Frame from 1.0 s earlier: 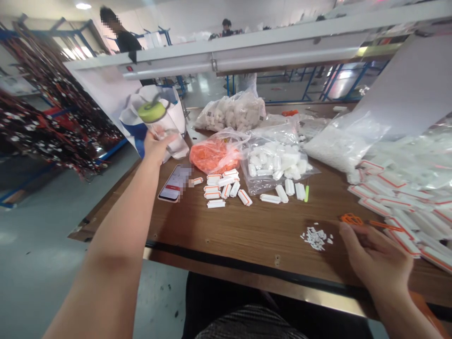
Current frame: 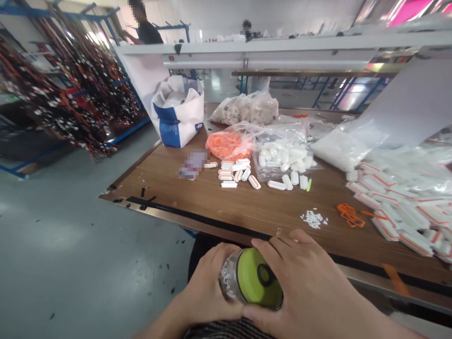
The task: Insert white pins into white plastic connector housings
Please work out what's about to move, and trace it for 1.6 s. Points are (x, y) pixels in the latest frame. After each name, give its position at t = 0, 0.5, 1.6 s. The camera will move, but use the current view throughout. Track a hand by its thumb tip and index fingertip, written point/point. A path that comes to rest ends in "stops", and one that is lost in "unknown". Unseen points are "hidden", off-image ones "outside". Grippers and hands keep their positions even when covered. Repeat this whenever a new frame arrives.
clear water bottle: (234, 277) (240, 286) (240, 279)
green bottle lid: (259, 279) (265, 292) (268, 278)
left hand: (252, 313)/(241, 255) (253, 323)/(250, 264) (254, 309)/(252, 260)
right hand: (241, 295)/(253, 257) (259, 318)/(246, 253) (257, 310)/(251, 244)

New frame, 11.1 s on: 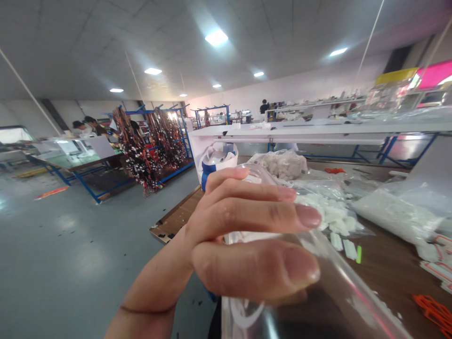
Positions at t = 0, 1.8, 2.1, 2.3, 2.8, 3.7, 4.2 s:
clear water bottle: hidden hidden hidden (279, 290) (284, 334) outside outside
green bottle lid: hidden hidden hidden hidden outside (322, 337) outside

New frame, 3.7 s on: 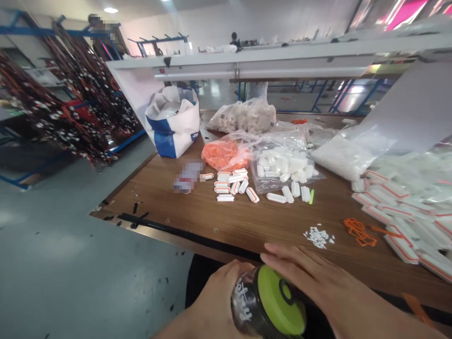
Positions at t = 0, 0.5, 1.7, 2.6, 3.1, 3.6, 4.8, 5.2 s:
clear water bottle: (249, 303) (251, 306) (178, 189) (202, 130) stops
green bottle lid: (281, 299) (284, 307) (166, 155) (191, 113) stops
white connector housing: (287, 194) (287, 194) (287, 194) (287, 194) (287, 194) (295, 185) (285, 219) (288, 223)
left hand: outside/(259, 278) outside/(258, 282) (194, 198)/(188, 178) (203, 125)/(184, 119) (282, 182)/(291, 187) (294, 192)/(295, 189) (288, 222)/(288, 216) (289, 226)/(290, 220)
right hand: (288, 322)/(258, 261) (299, 326)/(261, 280) (337, 257)/(331, 241) (346, 245)/(340, 253) (349, 246)/(343, 256) (348, 247)/(343, 257) (356, 223)/(348, 220) (337, 228)/(329, 229)

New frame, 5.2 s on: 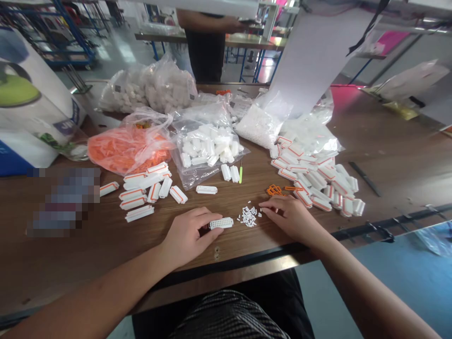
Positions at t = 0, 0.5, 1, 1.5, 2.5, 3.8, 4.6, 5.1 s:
white connector housing: (221, 223) (224, 229) (224, 230) (225, 230) (225, 235) (229, 233) stops
small white pin: hidden (267, 211) (267, 212) (269, 212) (228, 234) hidden hidden hidden
left hand: (221, 228)/(223, 219) (222, 233)/(226, 224) (223, 235)/(226, 226) (223, 235)/(226, 225) (224, 241)/(222, 234) stops
right hand: (263, 208)/(258, 210) (271, 207)/(273, 215) (270, 209)/(267, 214) (272, 209)/(269, 214) (228, 233)/(230, 241) (241, 223)/(236, 224) (253, 201)/(253, 208) (250, 204)/(249, 208)

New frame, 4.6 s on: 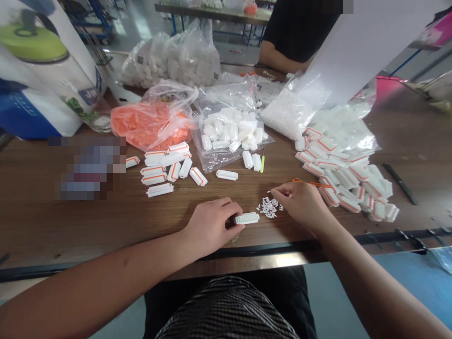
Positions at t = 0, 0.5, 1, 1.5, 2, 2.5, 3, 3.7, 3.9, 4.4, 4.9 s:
small white pin: (269, 192) (268, 193) (240, 220) hidden hidden hidden hidden hidden hidden hidden hidden
small white pin: hidden hidden hidden hidden hidden (281, 208) (281, 208) (282, 208) (284, 206) (243, 217) hidden
right hand: (273, 190)/(272, 198) (270, 193)/(269, 197) (243, 218)/(247, 228) (242, 219)/(250, 228) (245, 221)/(243, 227) (290, 194)/(287, 198) (285, 202)/(284, 209) (288, 205)/(288, 210) (286, 206)/(288, 213) (244, 215)/(247, 223) (248, 220)/(243, 225)

